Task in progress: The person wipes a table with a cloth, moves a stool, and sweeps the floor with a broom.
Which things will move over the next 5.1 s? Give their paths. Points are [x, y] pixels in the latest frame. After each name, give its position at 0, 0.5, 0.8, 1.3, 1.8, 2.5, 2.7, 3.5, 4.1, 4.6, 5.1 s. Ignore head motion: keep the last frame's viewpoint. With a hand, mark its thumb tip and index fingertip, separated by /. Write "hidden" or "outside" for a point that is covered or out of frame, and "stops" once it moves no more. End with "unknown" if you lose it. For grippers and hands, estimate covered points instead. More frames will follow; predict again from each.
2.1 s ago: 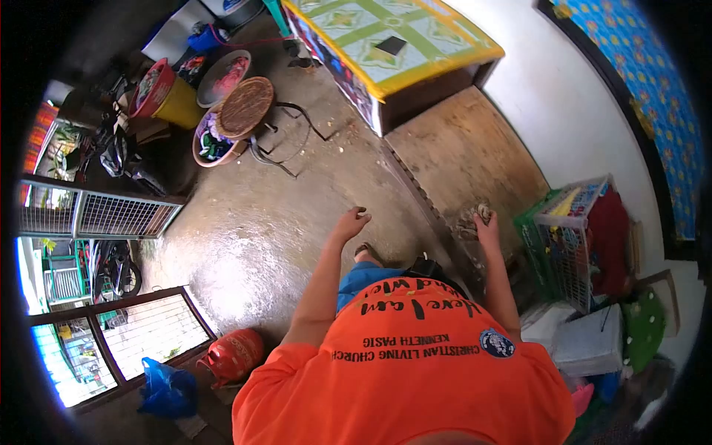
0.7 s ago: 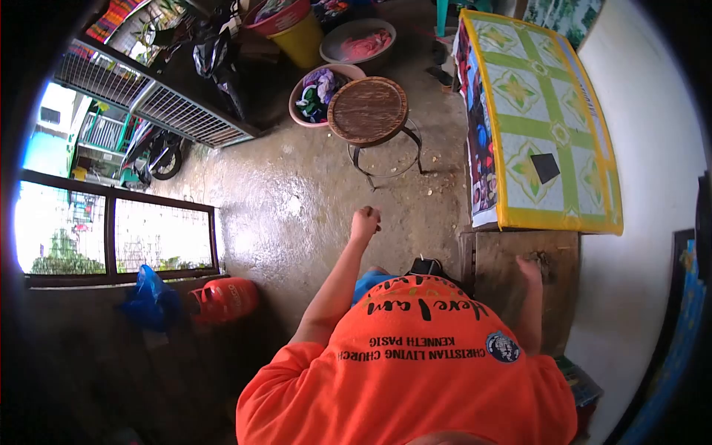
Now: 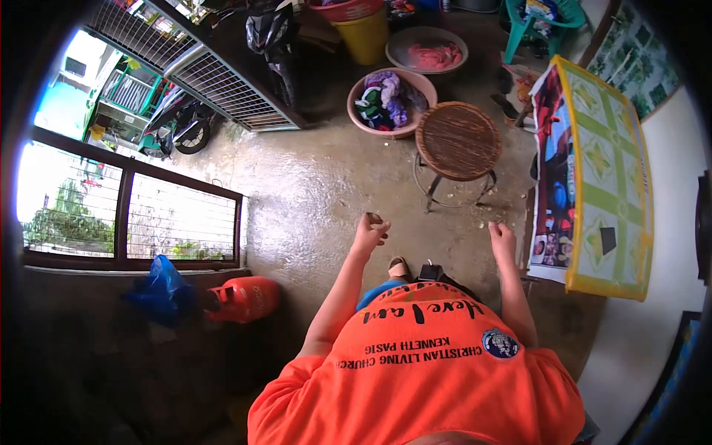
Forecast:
metal wire-mesh gate leaf: [184, 65] [184, 65] [184, 65] [184, 65] [189, 56] [186, 63] [184, 70] [172, 100] [167, 113] [183, 85] [183, 85]
left hand: [386, 219]/[381, 220] [326, 160]/[328, 171] [323, 120]/[322, 124] [293, 92]/[295, 96] [249, 55]/[247, 54] [244, 59]/[243, 58] [242, 66]/[237, 66] [235, 70]/[229, 75] [240, 88]/[236, 87] [240, 79]/[236, 80] [248, 81]/[243, 81]
right hand: [493, 223]/[496, 237] [444, 158]/[446, 175] [431, 107]/[430, 123] [372, 66]/[375, 79] [305, 55]/[308, 64] [284, 29]/[288, 34] [278, 29]/[282, 34] [275, 44]/[277, 48] [284, 62]/[287, 65] [286, 57]/[290, 60] [292, 57]/[295, 59]

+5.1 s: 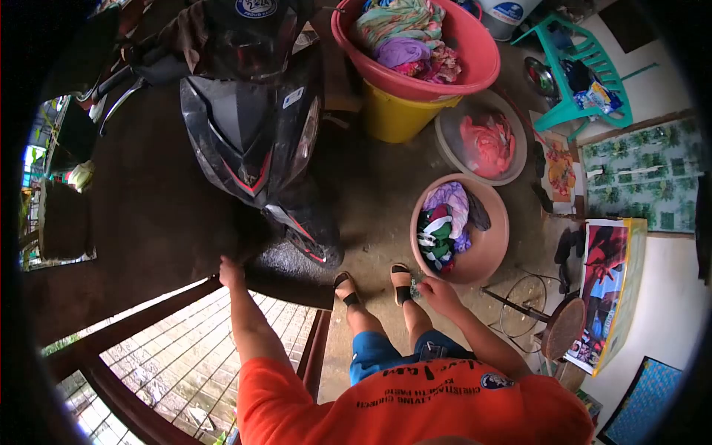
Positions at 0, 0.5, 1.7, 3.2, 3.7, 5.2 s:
round wooden stool with metal legs: [561, 327] [561, 327] [561, 327] [566, 331] [551, 320] [590, 283]
stick hand broom: hidden hidden hidden [563, 386] [571, 361] [598, 310]
metal wire-mesh gate leaf: [156, 384] [183, 435] [197, 330] stops
left hand: [241, 261]/[225, 257] [288, 294]/[263, 294] [485, 416]/[497, 399] [569, 345]/[566, 338] [569, 312]/[561, 302] [607, 262]/[602, 253]
right hand: [419, 287]/[421, 286] [399, 290]/[399, 291] [460, 399]/[455, 400] [565, 383]/[564, 384] [574, 358]/[570, 357] [601, 307]/[600, 306]

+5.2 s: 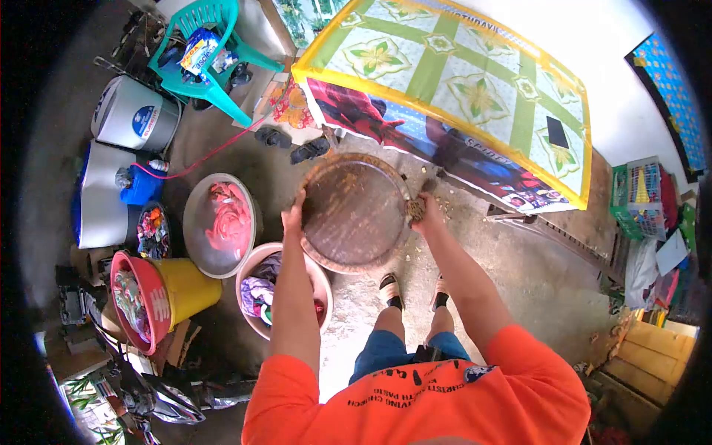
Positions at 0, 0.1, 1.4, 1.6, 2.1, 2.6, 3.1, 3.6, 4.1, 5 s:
brown wiping cloth: [564, 166] [564, 166] [564, 166] [564, 166] [556, 171] [595, 151] [492, 99] [446, 177] [405, 51] [408, 59]
round wooden stool with metal legs: [353, 212] [347, 204] [337, 190] stops
stick hand broom: [418, 204] [412, 196] [469, 214] [480, 214] [499, 223] [501, 204] [460, 201] [429, 194] [423, 192] [413, 192]
left hand: [305, 192]/[297, 189] [306, 189]/[294, 184] [467, 219]/[466, 225] [480, 215]/[479, 223] [500, 224]/[497, 233] [503, 208]/[503, 214] [465, 203]/[467, 210] [434, 193]/[437, 199] [431, 196]/[432, 203] [418, 197]/[421, 203]
right hand: [419, 192]/[414, 196] [410, 184]/[406, 188] [538, 240]/[540, 244] [569, 213]/[570, 214] [571, 170]/[571, 173] [623, 141]/[628, 139] [513, 70]/[521, 64] [475, 144]/[462, 133] [406, 46]/[405, 37] [400, 35]/[404, 25]

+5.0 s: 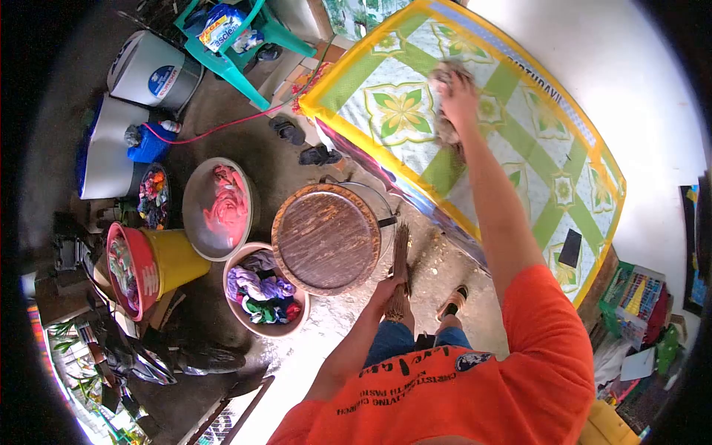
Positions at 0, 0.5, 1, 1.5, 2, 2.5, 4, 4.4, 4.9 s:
brown wiping cloth: [447, 98] [347, 141] [462, 277] [473, 299] [487, 313] [472, 304] [511, 244] [488, 315] [573, 284]
stick hand broom: [399, 270] [403, 270] [413, 287] [452, 316] [458, 331] [435, 353] [467, 366] [474, 359] [486, 346]
left hand: [402, 278]/[404, 282] [406, 277]/[408, 282] [415, 293]/[416, 296] [453, 320]/[454, 320] [460, 337]/[457, 338] [436, 358]/[434, 358] [467, 371]/[466, 371] [474, 365]/[471, 365] [487, 352]/[486, 351]
right hand: [442, 86]/[452, 72] [354, 153]/[343, 148] [472, 289]/[461, 286] [495, 301]/[489, 293] [508, 331]/[511, 325] [491, 345]/[488, 337] [533, 297]/[544, 279] [515, 330]/[514, 319] [545, 329]/[546, 318]

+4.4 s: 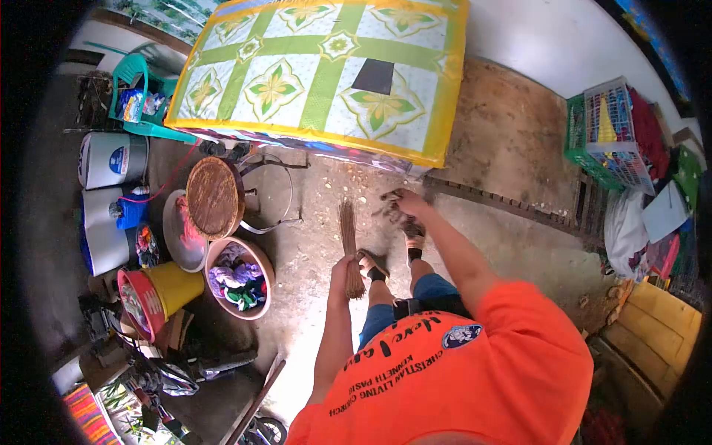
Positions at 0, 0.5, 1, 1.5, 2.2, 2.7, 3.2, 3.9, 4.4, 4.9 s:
brown wiping cloth: [396, 209] [504, 141] [504, 141] [504, 141] hidden hidden hidden hidden hidden hidden
stick hand broom: [350, 248] [367, 232] [397, 212] [380, 229] [398, 217] [382, 217] [383, 217] [377, 197] [361, 221] [359, 206]
left hand: [350, 255]/[357, 258] [370, 239]/[374, 240] [385, 252]/[370, 247] [274, 245]/[256, 239] [243, 211]/[216, 209] unknown
right hand: [399, 203]/[395, 193] [449, 190]/[453, 179] [407, 233]/[414, 228] [406, 247]/[403, 232] [413, 238]/[416, 225] [401, 238]/[398, 224] [401, 239]/[398, 224] [394, 222]/[396, 208] [390, 243]/[386, 226] [384, 228]/[381, 211]

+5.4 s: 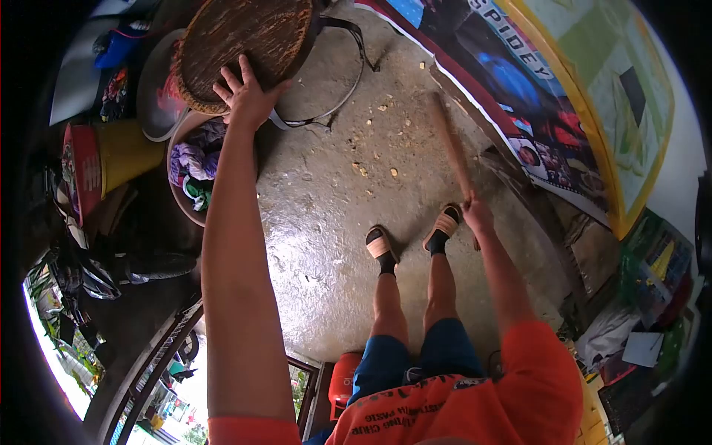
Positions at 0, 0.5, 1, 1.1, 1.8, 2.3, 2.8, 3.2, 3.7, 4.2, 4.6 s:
stick hand broom: [455, 158] [464, 160] [424, 154] [436, 148] [430, 141] [403, 186] [420, 185] [414, 183] [416, 183] [411, 182] [430, 191]
right hand: [463, 206]/[473, 193] [470, 203]/[482, 184] [452, 201]/[455, 176] [456, 191]/[464, 167] [453, 186]/[458, 161] [441, 233]/[440, 207] [454, 238]/[457, 212] [436, 231]/[436, 208] [431, 228]/[434, 203] [427, 233]/[430, 208] [437, 232]/[445, 212]

